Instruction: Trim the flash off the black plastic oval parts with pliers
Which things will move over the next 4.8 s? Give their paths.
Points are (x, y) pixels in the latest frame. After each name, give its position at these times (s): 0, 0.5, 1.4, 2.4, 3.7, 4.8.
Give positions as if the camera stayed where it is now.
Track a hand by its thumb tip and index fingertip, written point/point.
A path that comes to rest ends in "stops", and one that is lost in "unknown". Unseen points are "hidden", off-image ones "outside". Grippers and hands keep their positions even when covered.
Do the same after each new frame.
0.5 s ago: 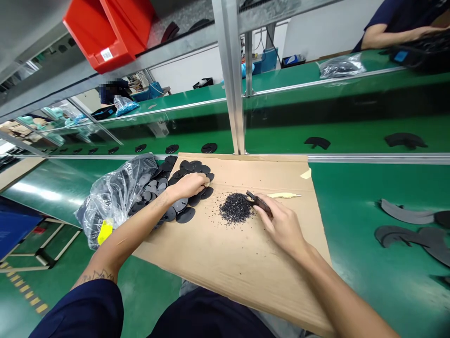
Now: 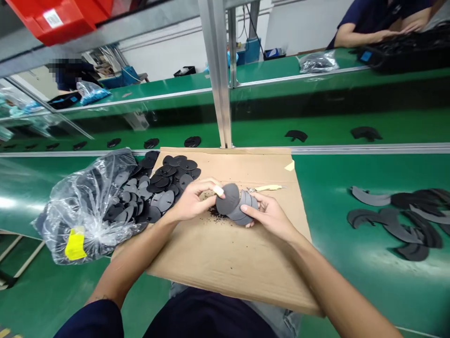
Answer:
stack of black plastic oval parts: (237, 205) (237, 212) (238, 212) (238, 208) (229, 217) (230, 216)
left hand: (218, 192)/(220, 196) (225, 204)/(229, 209) (222, 205)/(229, 210) (229, 208)/(232, 199) (231, 217)/(234, 205) (231, 217)/(237, 206)
right hand: (239, 205)/(237, 201) (235, 206)/(237, 207) (234, 207)/(237, 209) (237, 205)/(240, 208) (236, 217)/(224, 211) (237, 216)/(226, 210)

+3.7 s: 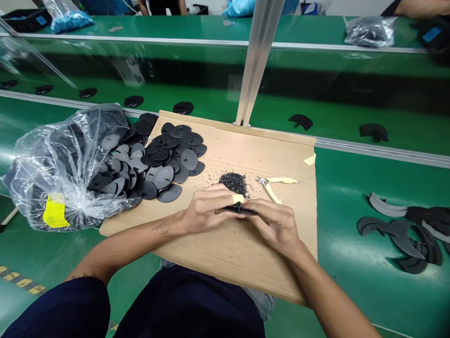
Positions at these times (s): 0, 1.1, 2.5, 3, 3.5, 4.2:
yellow-handled cutting pliers: (273, 185) (273, 185) (273, 185) (272, 184) (265, 197) (263, 201)
stack of black plastic oval parts: (240, 210) (242, 209) (238, 206) (229, 191) (228, 191) (229, 195)
left hand: (244, 212)/(251, 199) (245, 212)/(253, 202) (239, 206)/(249, 206) (236, 191)/(240, 187) (237, 192)/(240, 185) (239, 199)/(241, 192)
right hand: (247, 210)/(235, 202) (249, 210)/(237, 202) (250, 208)/(249, 207) (268, 189)/(273, 175) (257, 200)/(255, 185) (256, 204)/(253, 193)

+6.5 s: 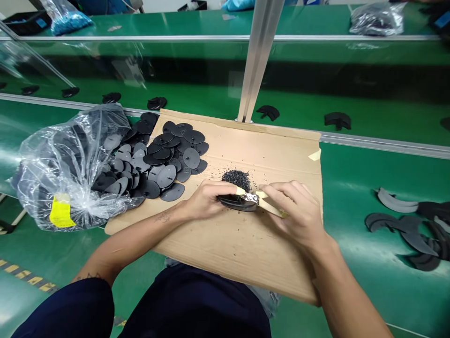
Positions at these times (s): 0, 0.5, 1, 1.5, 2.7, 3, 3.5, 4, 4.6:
yellow-handled cutting pliers: (263, 200) (262, 201) (259, 202) (257, 203) (277, 184) stops
left hand: (238, 200)/(247, 195) (237, 202)/(246, 196) (237, 202)/(247, 199) (237, 205)/(246, 200) (241, 202)/(246, 200) (241, 202)/(247, 197) (243, 201)/(247, 194) (245, 206)/(246, 197) (242, 198)/(246, 194)
right hand: (262, 197)/(260, 189) (261, 198)/(258, 190) (262, 197)/(258, 190) (262, 200)/(258, 196) (255, 206)/(246, 197) (256, 207)/(248, 204) (259, 202)/(251, 202) (255, 202)/(249, 203) (258, 203)/(256, 204)

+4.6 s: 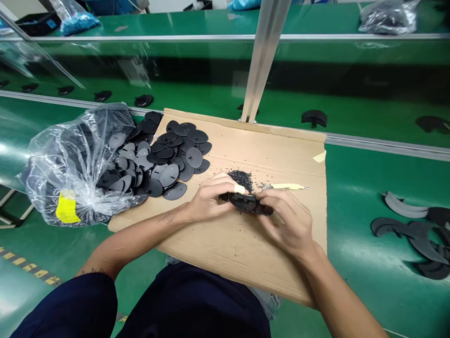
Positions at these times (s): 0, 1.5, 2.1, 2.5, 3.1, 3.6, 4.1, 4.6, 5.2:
stack of black plastic oval parts: (245, 203) (249, 202) hidden hidden (249, 199) (271, 194) (263, 198) (248, 202) (249, 203)
left hand: (244, 199)/(248, 195) (248, 204)/(245, 199) (214, 100)/(213, 102) (238, 109)/(232, 107) (245, 187)/(234, 189) (200, 135)/(204, 137) (258, 208)/(264, 200) (248, 191)/(245, 186) (248, 191)/(248, 187)
right hand: (260, 204)/(258, 205) (262, 204)/(250, 205) (272, 195)/(264, 190) (272, 194)/(265, 190) (259, 200)/(252, 184) (267, 192)/(259, 184) (264, 201)/(257, 198) (250, 204)/(249, 200) (245, 204)/(247, 200)

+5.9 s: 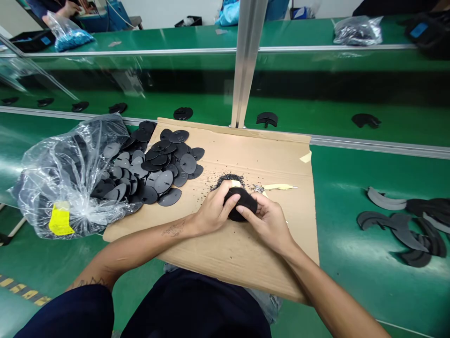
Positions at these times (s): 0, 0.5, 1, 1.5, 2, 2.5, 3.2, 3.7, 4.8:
stack of black plastic oval parts: (240, 204) (241, 206) (240, 200) (238, 207) (238, 207) (238, 206) (242, 204) (234, 203) (248, 217)
left hand: (238, 193)/(240, 188) (240, 198)/(240, 187) (243, 205)/(244, 195) (240, 210)/(245, 198) (242, 211)/(247, 200) (238, 206)/(241, 200) (238, 208)/(240, 209) (240, 205)/(234, 198) (240, 223)/(234, 222)
right hand: (236, 204)/(240, 204) (240, 201)/(241, 207) (246, 204)/(239, 199) (248, 208)/(236, 201) (246, 209)/(237, 204) (254, 203)/(237, 196) (256, 204)/(240, 200) (245, 207)/(236, 202) (255, 203)/(247, 189)

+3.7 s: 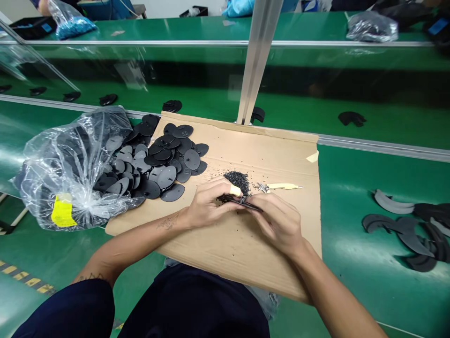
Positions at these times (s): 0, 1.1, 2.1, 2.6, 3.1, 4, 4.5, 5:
yellow-handled cutting pliers: (276, 187) (276, 187) (276, 187) (276, 187) (276, 187) hidden hidden (270, 200)
stack of black plastic oval parts: (239, 202) (254, 216) (271, 194) (274, 194) (282, 188) (273, 191) (264, 197) (239, 224)
single black plastic oval part: hidden hidden (252, 252) (233, 184) (249, 167) (239, 156) stops
left hand: (246, 204)/(240, 197) (246, 223)/(239, 221) (254, 228)/(236, 233) (238, 178)/(238, 173) (251, 164)/(250, 156) (273, 184)/(260, 181) (268, 198)/(259, 189) (252, 218)/(245, 212)
right hand: (250, 206)/(242, 201) (261, 203)/(254, 188) (265, 190)/(259, 179) (259, 188)/(256, 189) (271, 184)/(276, 176) (295, 186)/(270, 183) (273, 186)/(262, 187) (270, 208)/(277, 196)

